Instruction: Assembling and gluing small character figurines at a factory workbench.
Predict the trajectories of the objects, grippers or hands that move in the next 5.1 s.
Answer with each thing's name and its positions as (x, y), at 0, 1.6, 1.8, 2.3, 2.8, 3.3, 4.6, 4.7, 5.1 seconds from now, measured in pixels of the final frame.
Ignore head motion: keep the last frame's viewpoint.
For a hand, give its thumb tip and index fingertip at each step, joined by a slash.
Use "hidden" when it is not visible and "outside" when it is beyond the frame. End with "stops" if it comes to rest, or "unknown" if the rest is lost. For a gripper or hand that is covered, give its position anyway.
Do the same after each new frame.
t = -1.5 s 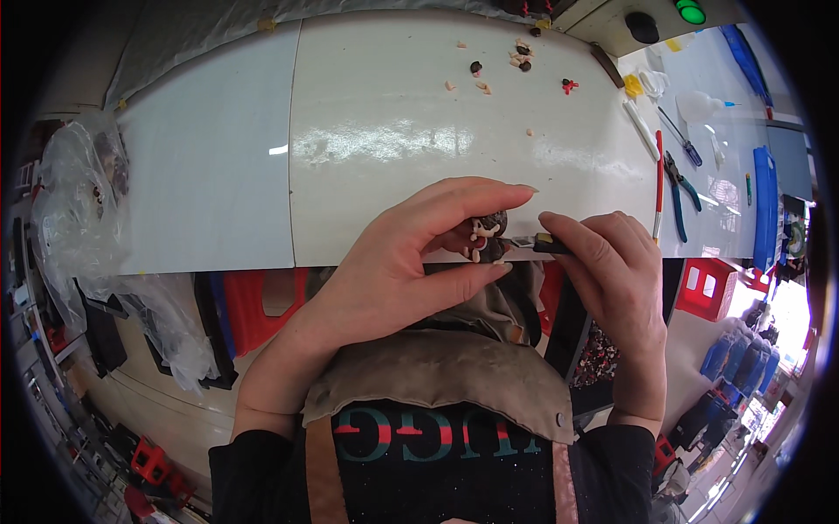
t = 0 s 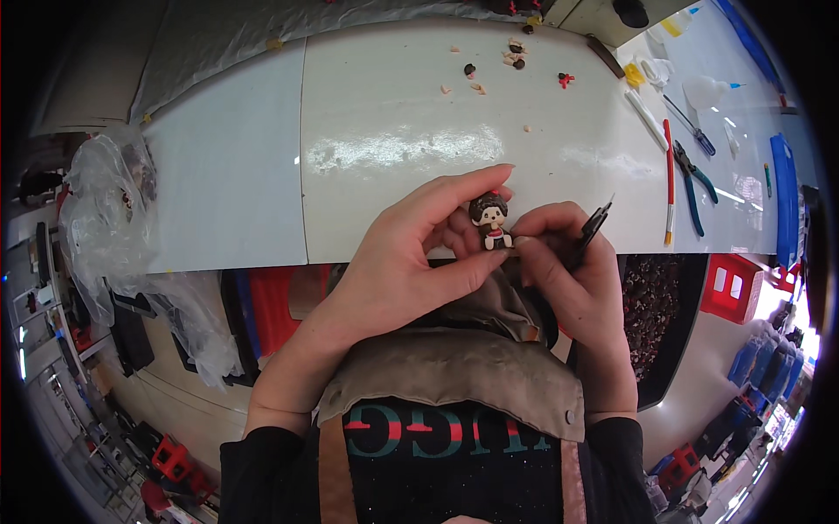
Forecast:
small brown and cream figurine: (492, 221) (504, 213) (515, 223) (487, 218) stops
black craft knife: (589, 232) (592, 206) (578, 186) (548, 256) stops
left hand: (490, 266)/(504, 172) (497, 240)/(507, 172) (491, 248)/(506, 192) (480, 250)/(491, 175) (487, 254)/(492, 183) stops
right hand: (522, 244)/(519, 228) (543, 218)/(528, 204) (550, 207)/(535, 187) (577, 272)/(574, 244) (571, 269)/(568, 242) (575, 272)/(571, 244) (576, 276)/(567, 240) (572, 278)/(565, 241) (567, 278)/(560, 237)

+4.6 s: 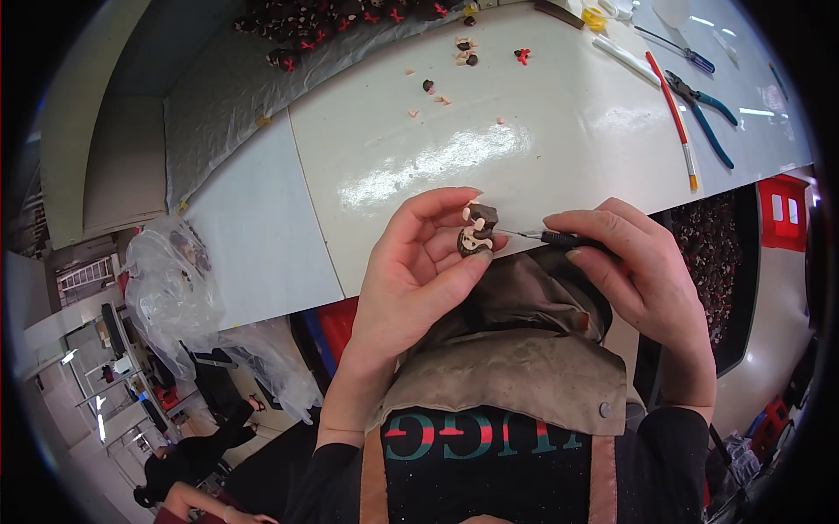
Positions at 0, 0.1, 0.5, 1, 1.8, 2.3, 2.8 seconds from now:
small brown and cream figurine: (477, 229) (476, 229) (477, 230) (476, 229) (464, 222) (466, 201) (482, 216)
black craft knife: (566, 240) (564, 243) (562, 242) (560, 237) (566, 223) (624, 112) (624, 112)
left hand: (481, 258)/(469, 192) (481, 258)/(469, 192) (481, 259)/(469, 193) (478, 257)/(466, 191) (467, 247)/(458, 184) (475, 234)/(463, 160) (487, 250)/(473, 172)
right hand: (585, 257)/(562, 223) (582, 260)/(560, 224) (575, 261)/(555, 222) (572, 254)/(554, 217) (584, 235)/(569, 199) (664, 103)/(668, 86) (697, 126)/(697, 117)

